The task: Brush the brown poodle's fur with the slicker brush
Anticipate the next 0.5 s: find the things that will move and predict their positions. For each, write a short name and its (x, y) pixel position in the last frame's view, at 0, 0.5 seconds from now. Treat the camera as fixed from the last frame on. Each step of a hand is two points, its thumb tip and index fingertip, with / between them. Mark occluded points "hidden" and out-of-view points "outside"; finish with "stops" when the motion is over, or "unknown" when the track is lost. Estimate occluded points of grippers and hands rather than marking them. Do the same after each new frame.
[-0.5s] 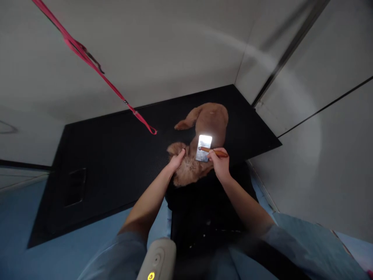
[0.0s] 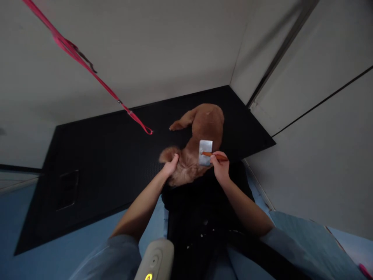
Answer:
slicker brush with orange handle: (209, 154) (203, 162)

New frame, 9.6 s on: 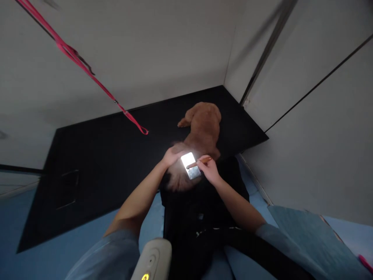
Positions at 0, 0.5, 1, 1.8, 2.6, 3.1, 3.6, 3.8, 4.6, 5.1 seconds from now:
slicker brush with orange handle: (194, 165) (207, 153) (187, 164) (190, 200) (183, 213) (183, 181) (180, 206) (184, 170) (181, 168) (174, 200)
left hand: (185, 152)/(186, 149) (183, 153)/(180, 153) (180, 154)/(177, 153) stops
right hand: (203, 161)/(205, 160) (205, 156)/(207, 154) (198, 158)/(200, 158) (183, 196)/(188, 196) (177, 210)/(183, 204) (176, 205)/(181, 202) (180, 209)/(182, 207) (178, 194)/(179, 194) (175, 192)/(175, 192) (176, 210)/(175, 208)

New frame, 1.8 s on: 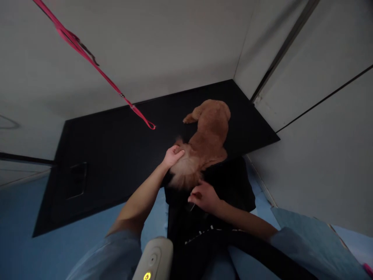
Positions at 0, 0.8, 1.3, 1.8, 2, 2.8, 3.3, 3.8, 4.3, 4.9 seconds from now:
slicker brush with orange handle: (194, 200) (186, 213) (187, 179) (184, 205) (189, 169) (186, 167) (178, 198) (182, 186) (184, 197) (204, 191)
left hand: (186, 152)/(181, 153) (185, 152)/(181, 153) (184, 153)/(180, 153) (184, 153)/(180, 153) (184, 153)/(181, 152) (186, 151)/(183, 151) (185, 152)/(181, 152) (184, 152)/(181, 153) (196, 150)/(193, 146) (191, 159)/(186, 161)
right hand: (187, 196)/(192, 196) (180, 209)/(186, 203) (180, 204)/(185, 201) (184, 208)/(186, 206) (182, 193)/(183, 193) (179, 191)/(179, 190) (179, 208)/(178, 206) (180, 207)/(179, 204) (183, 220)/(182, 217) (196, 196)/(197, 195)

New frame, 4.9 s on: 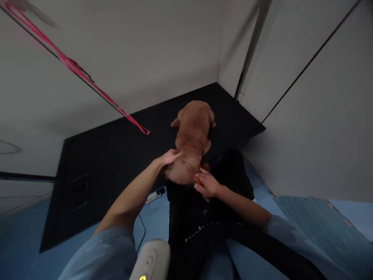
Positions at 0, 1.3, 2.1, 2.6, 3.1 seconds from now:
slicker brush with orange handle: (199, 183) (215, 153) (202, 156) (202, 154) (214, 141)
left hand: (184, 155)/(181, 159) (186, 167)/(185, 160) (193, 169)/(188, 162) (197, 172)/(190, 165) (198, 174)/(190, 166)
right hand: (193, 188)/(194, 187) (215, 154)/(215, 155) (210, 151)/(210, 150) (206, 148)/(206, 147) (212, 147)/(212, 145)

